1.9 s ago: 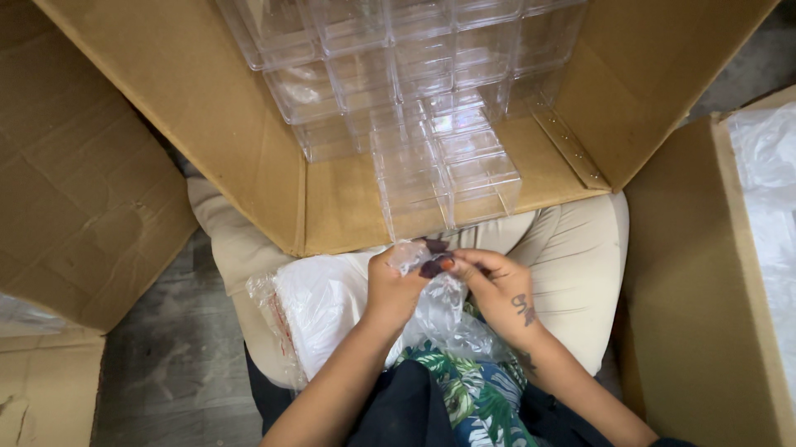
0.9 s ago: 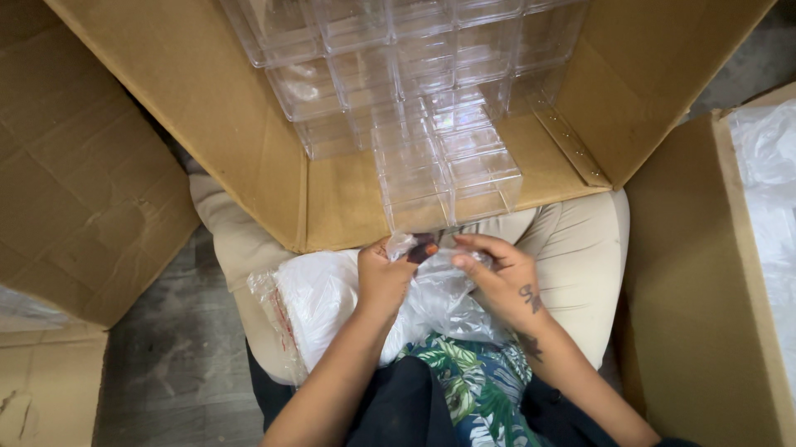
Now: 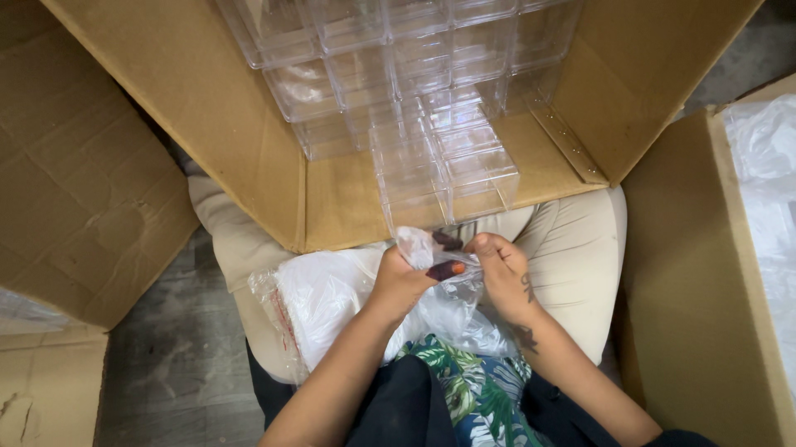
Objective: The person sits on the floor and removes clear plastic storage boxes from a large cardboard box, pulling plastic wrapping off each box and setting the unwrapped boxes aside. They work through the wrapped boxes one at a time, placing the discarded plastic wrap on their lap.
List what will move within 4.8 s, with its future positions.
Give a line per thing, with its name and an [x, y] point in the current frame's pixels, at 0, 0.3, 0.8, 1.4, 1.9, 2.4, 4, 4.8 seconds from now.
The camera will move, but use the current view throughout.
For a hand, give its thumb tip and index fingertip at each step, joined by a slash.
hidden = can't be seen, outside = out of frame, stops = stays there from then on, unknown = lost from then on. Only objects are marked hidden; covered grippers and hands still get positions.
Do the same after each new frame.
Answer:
clear plastic box: [415, 206] [415, 206] [415, 206] [415, 206] [415, 206] [422, 210] [410, 291] hidden
thin translucent plastic bag: [448, 296] [445, 298] [448, 293] [455, 291] [438, 285] [425, 258] [410, 298] hidden
left hand: [452, 265]/[445, 250] [444, 257]/[442, 246] [445, 256]/[441, 240] [435, 238]/[444, 243] [406, 240]/[406, 240] [390, 229]/[375, 218] [417, 248]/[431, 230] [396, 220]/[416, 207]
right hand: [480, 238]/[465, 255] [462, 255]/[462, 249] [473, 239]/[463, 252] [488, 225]/[467, 247] [501, 222]/[486, 258] [454, 213]/[454, 184] [453, 243]/[442, 256] outside

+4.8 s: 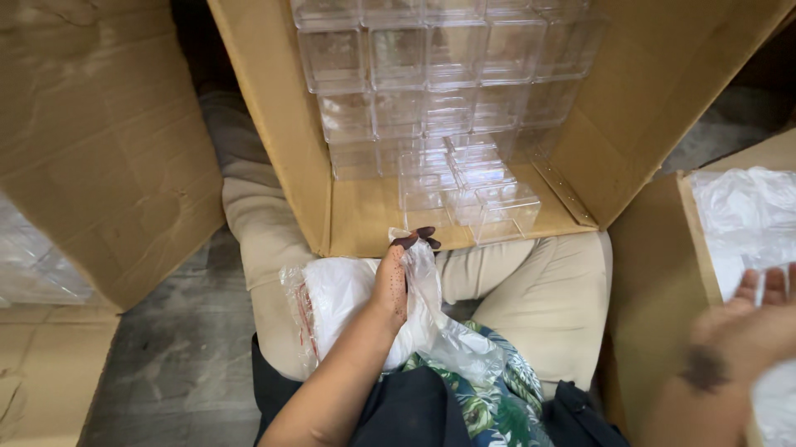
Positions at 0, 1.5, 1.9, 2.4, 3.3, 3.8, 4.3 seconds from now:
thin translucent plastic bag: [433, 310] [426, 323] [435, 327] [425, 324] [426, 312] [430, 312] [420, 319]
left hand: [411, 241]/[429, 232] [437, 264]/[435, 255] [449, 276]/[449, 268] [432, 260]/[436, 250] [428, 262]/[429, 244] [441, 264]/[440, 253] [433, 258]/[437, 254]
right hand: [779, 271]/[784, 269] [454, 266]/[451, 279] [468, 262]/[458, 274] [452, 277]/[449, 275] [458, 267]/[451, 268] [469, 257]/[459, 264] [457, 269]/[453, 276]

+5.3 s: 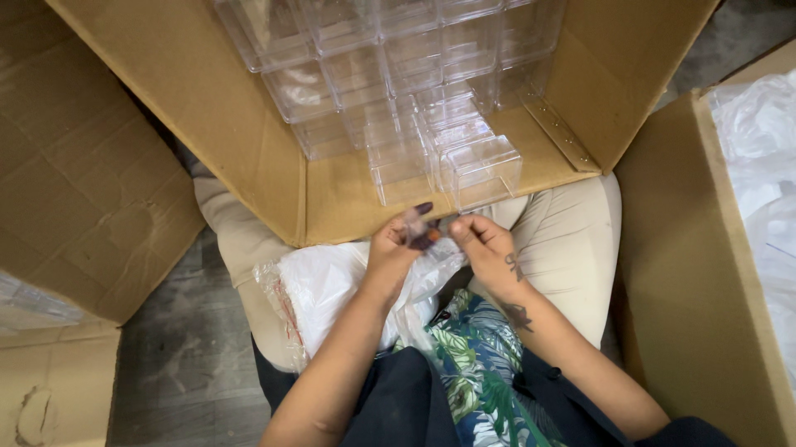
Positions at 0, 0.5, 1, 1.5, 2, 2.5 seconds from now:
clear plastic box: [483, 171] [483, 171] [483, 171] [483, 171] [484, 188] [475, 233]
thin translucent plastic bag: [425, 279] [428, 277] [443, 290] [482, 258] [488, 208] [494, 253]
left hand: [431, 236]/[429, 213] [435, 242]/[437, 236] [432, 260]/[443, 242] [434, 229]/[432, 199] [444, 188]/[437, 171] [436, 210]/[436, 201]
right hand: [457, 226]/[449, 232] [464, 222]/[454, 236] [514, 202]/[495, 246] [535, 203]/[550, 214] [532, 182]/[514, 146] [513, 225]/[503, 198]

